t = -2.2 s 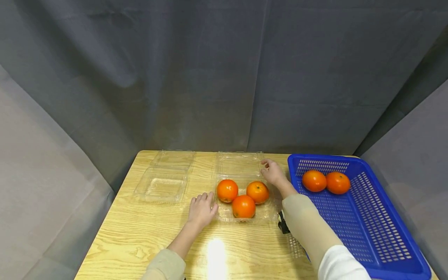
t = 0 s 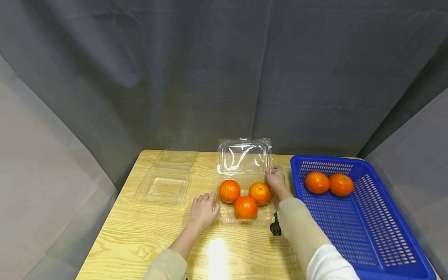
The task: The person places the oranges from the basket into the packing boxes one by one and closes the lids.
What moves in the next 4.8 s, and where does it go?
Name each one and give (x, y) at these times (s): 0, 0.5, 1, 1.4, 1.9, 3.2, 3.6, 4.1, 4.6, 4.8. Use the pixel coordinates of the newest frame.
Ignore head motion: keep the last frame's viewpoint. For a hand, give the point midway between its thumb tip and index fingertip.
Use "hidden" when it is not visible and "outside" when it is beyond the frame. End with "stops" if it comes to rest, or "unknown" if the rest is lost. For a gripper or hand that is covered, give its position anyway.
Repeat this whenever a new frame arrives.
clear plastic clamshell box: (245, 191) (246, 191) (246, 192) (246, 193) (246, 197) stops
left hand: (224, 196) (224, 197) (224, 197) (224, 196) (224, 197) (223, 197) (222, 197) (222, 198) (222, 204) (223, 207)
right hand: (274, 169) (272, 154) (279, 148) (282, 160) (284, 175) (284, 202) (285, 204) (283, 211) stops

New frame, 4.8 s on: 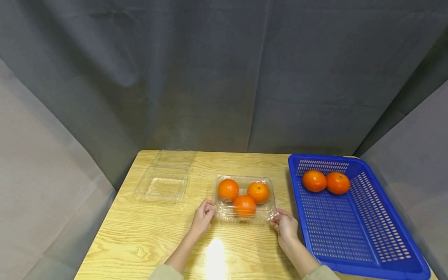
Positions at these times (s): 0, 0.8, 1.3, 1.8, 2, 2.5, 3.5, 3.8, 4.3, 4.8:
clear plastic clamshell box: (244, 199) (244, 199) (245, 199) (245, 199) (244, 198) (244, 198) (243, 191) (243, 185) (243, 178) (244, 171)
left hand: (222, 206) (222, 209) (222, 209) (222, 205) (224, 201) (233, 204) (235, 196) (235, 191) (236, 183) (236, 175)
right hand: (281, 211) (281, 212) (281, 211) (280, 207) (273, 206) (265, 205) (263, 197) (263, 192) (263, 184) (264, 177)

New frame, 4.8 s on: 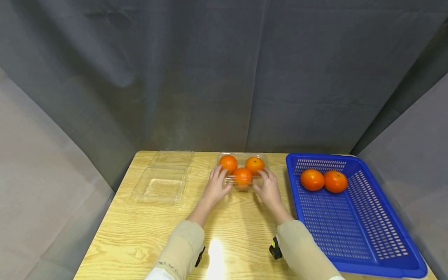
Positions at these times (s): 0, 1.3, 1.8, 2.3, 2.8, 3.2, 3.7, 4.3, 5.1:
left hand: (235, 175) (236, 166) (236, 166) (235, 166) (228, 168) (216, 171) (178, 172) (146, 181) (150, 191)
right hand: (262, 177) (262, 167) (262, 167) (261, 167) (261, 168) (247, 175) (226, 184) (208, 190) (194, 197)

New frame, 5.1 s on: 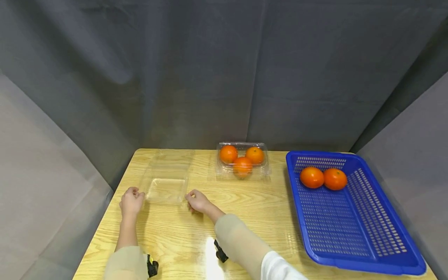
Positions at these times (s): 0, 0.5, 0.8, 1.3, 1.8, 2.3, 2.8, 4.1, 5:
clear plastic clamshell box: (168, 180) (171, 185) (173, 186) (175, 188) (179, 193) (182, 195) (185, 191) (204, 194) (221, 194)
left hand: (150, 189) (153, 195) (156, 197) (162, 195) (167, 187) (171, 183) (174, 181) (194, 181) (212, 180)
right hand: (194, 195) (194, 201) (196, 202) (202, 204) (207, 210) (211, 213) (215, 213) (235, 218) (252, 218)

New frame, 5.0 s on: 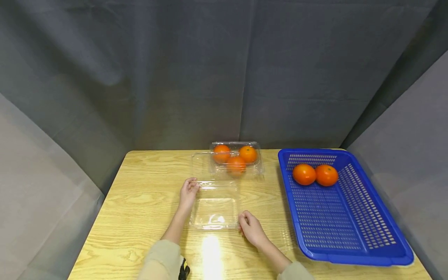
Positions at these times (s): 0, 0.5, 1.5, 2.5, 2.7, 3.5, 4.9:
clear plastic clamshell box: (215, 194) (226, 194) (236, 193) stops
left hand: (205, 181) (216, 180) (225, 179) (219, 195) (219, 201) (219, 208) (219, 209)
right hand: (246, 217) (256, 217) (267, 216) (267, 215) (267, 215) (268, 210) (303, 164)

